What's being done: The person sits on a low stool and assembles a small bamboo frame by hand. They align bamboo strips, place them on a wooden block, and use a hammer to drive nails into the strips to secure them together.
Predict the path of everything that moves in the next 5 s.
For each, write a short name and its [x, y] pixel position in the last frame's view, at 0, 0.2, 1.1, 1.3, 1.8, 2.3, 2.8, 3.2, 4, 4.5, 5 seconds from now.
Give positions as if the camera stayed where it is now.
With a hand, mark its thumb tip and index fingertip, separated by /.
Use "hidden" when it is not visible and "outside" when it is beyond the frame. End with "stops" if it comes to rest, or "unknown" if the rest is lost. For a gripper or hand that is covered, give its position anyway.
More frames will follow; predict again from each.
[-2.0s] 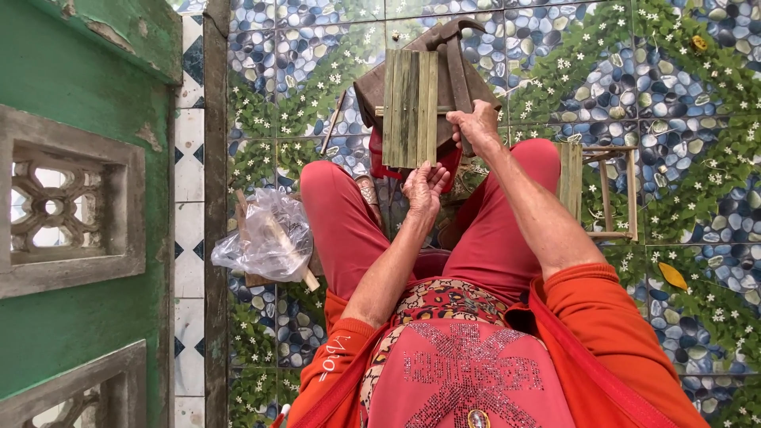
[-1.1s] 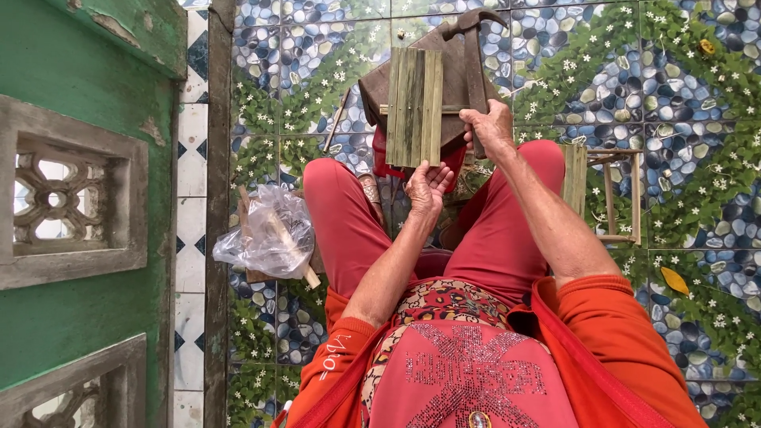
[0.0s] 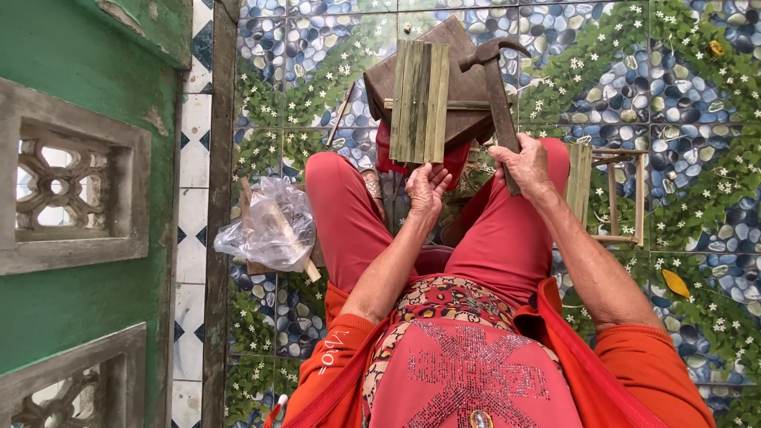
claw hammer: [498, 105] [497, 108] [497, 104] [497, 103] [496, 103] [496, 103] [496, 103] [496, 103] [491, 132] stops
right hand: [487, 150]/[499, 153] [486, 154]/[497, 157] [484, 150]/[495, 154] [484, 151]/[496, 153] [484, 150]/[496, 153] [485, 150]/[496, 152] [486, 151]/[496, 153] [486, 151]/[497, 153] [484, 172]/[493, 176] stops

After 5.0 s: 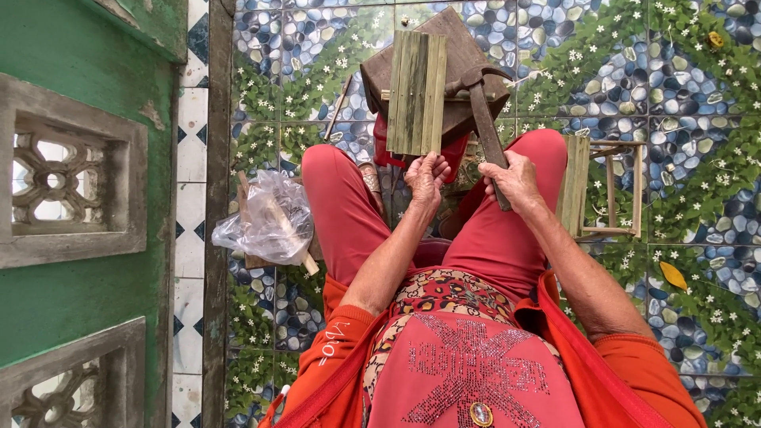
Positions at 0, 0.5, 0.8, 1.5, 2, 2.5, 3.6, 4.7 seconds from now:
claw hammer: [485, 126] [514, 112] [577, 99] [569, 113] [567, 112] stops
left hand: [433, 152]/[431, 156] [430, 195]/[428, 192] [396, 216]/[399, 211] [312, 247]/[302, 226] [314, 243]/[315, 232] [310, 246]/[308, 239] [302, 222]/[304, 213] [281, 219]/[284, 215]
right hand: [478, 167]/[488, 171] [493, 162]/[501, 165] [533, 139]/[543, 144] stops

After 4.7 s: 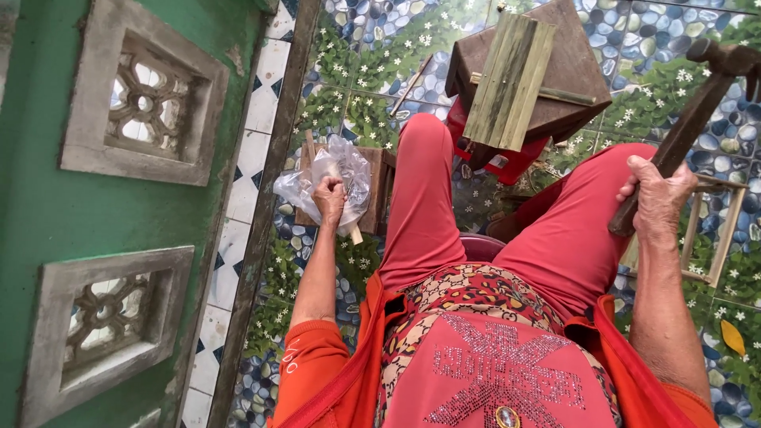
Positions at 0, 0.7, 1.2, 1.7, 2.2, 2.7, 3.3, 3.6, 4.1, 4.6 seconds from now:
claw hammer: [686, 127] [685, 132] [681, 128] [564, 119] [567, 124] [560, 124] [558, 126] [553, 130] [548, 132] [537, 134]
left hand: [338, 184]/[342, 182] [341, 176]/[338, 172] [379, 175]/[375, 170] [484, 186]/[484, 178] [500, 190]/[500, 182] [490, 197]/[493, 182] [492, 203]/[492, 188] [495, 196]/[495, 198] [481, 192]/[490, 193] [485, 197]/[486, 199]
right hand: [634, 157]/[649, 164] [634, 156]/[651, 164] [620, 161]/[635, 166] [510, 189]/[537, 180] [509, 184]/[535, 179] [507, 186]/[529, 178] [504, 187]/[526, 180] [504, 188]/[525, 182] [500, 192]/[521, 183] [491, 193]/[512, 182]

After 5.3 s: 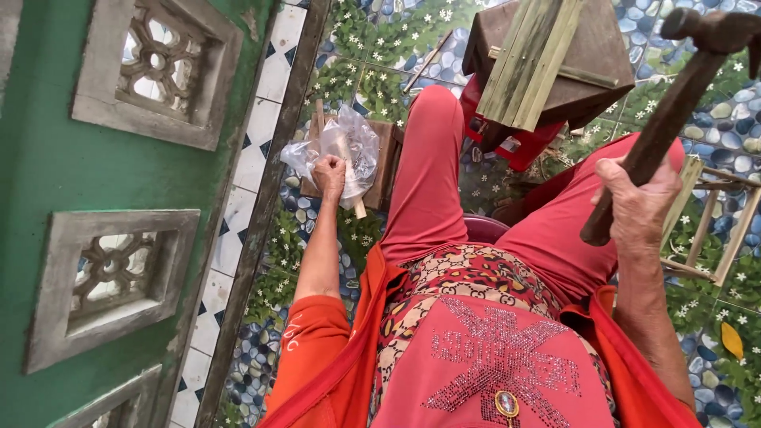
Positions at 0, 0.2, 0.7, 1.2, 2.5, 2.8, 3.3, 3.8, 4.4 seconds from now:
claw hammer: [668, 117] [679, 121] [672, 128] [637, 115] [579, 94] [583, 99] [594, 113] [702, 134] [608, 134]
small nail: hidden hidden hidden hidden [508, 167] [517, 170] [529, 184] [539, 177] [549, 181]
left hand: [342, 161]/[342, 164] [342, 162]/[345, 164] [338, 157]/[342, 157] [424, 141]/[431, 145] [495, 169]/[503, 168] [516, 176]/[513, 175] [530, 189]/[527, 190] [540, 180]/[538, 171] [543, 185]/[544, 186]
right hand: [600, 158]/[609, 163] [609, 160]/[628, 156] [607, 165]/[624, 167] [564, 162]/[585, 155] [512, 161]/[539, 153] [518, 161]/[546, 155] [529, 174]/[553, 168] [602, 162]/[638, 159] [552, 178]/[581, 173]

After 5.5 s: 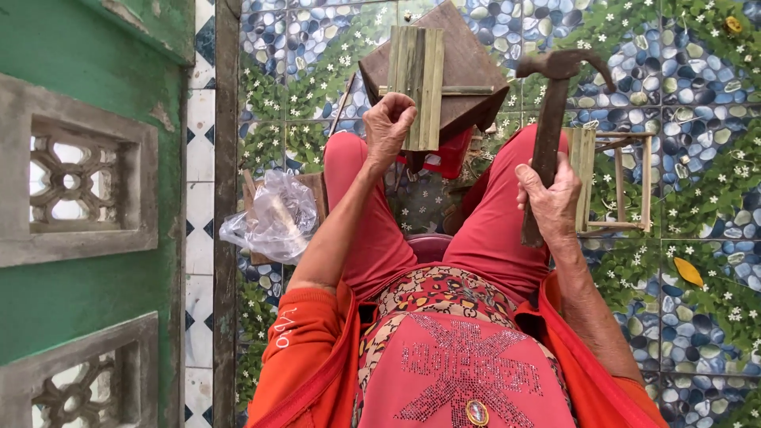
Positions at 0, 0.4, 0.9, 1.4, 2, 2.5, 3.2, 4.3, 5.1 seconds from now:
claw hammer: [548, 134] [500, 137] [491, 144] [489, 148] [493, 148] [496, 149] [497, 151] [488, 142] [507, 122]
small nail: [416, 107] [431, 78] [435, 77] [436, 81] [435, 84] [434, 84] [434, 84] [433, 86] [480, 144]
left hand: [415, 108]/[413, 104] [432, 78]/[431, 76] [436, 79]/[435, 77] [439, 84]/[439, 79] [437, 89]/[438, 82] [436, 88]/[437, 83] [435, 88]/[434, 84] [435, 90]/[432, 89] [476, 138]/[476, 135]
right hand: [518, 163]/[530, 166] [490, 167]/[502, 164] [485, 167]/[494, 160] [479, 174]/[488, 171] [480, 174]/[488, 170] [482, 174]/[491, 169] [483, 177]/[492, 172] [480, 170]/[490, 161] [477, 148]/[488, 146]

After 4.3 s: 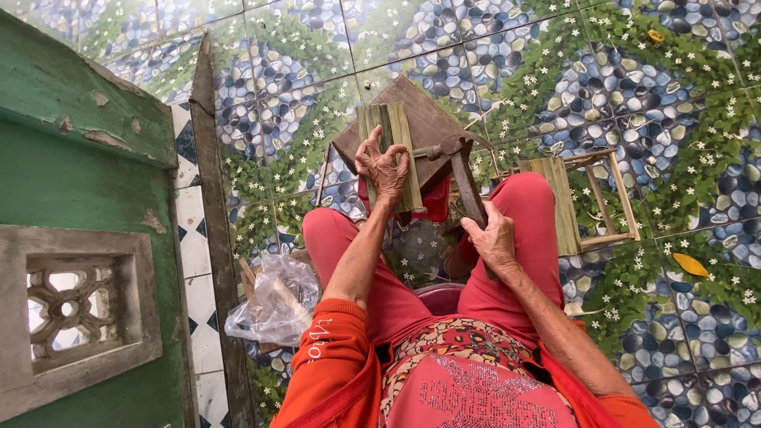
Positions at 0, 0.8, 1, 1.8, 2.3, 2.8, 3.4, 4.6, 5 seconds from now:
claw hammer: [467, 193] [479, 177] [482, 176] [482, 179] [483, 194] [487, 195] stops
small nail: [404, 151] [459, 200] [461, 205] [431, 187] [403, 150] stops
left hand: [406, 154]/[404, 154] [455, 193]/[454, 191] [461, 202]/[459, 198] [432, 184]/[432, 183] [406, 149]/[405, 149] stops
right hand: [466, 220]/[473, 209] [458, 205]/[468, 201] [459, 207]/[469, 201] [459, 208]/[472, 205] [464, 221]/[475, 219] stops

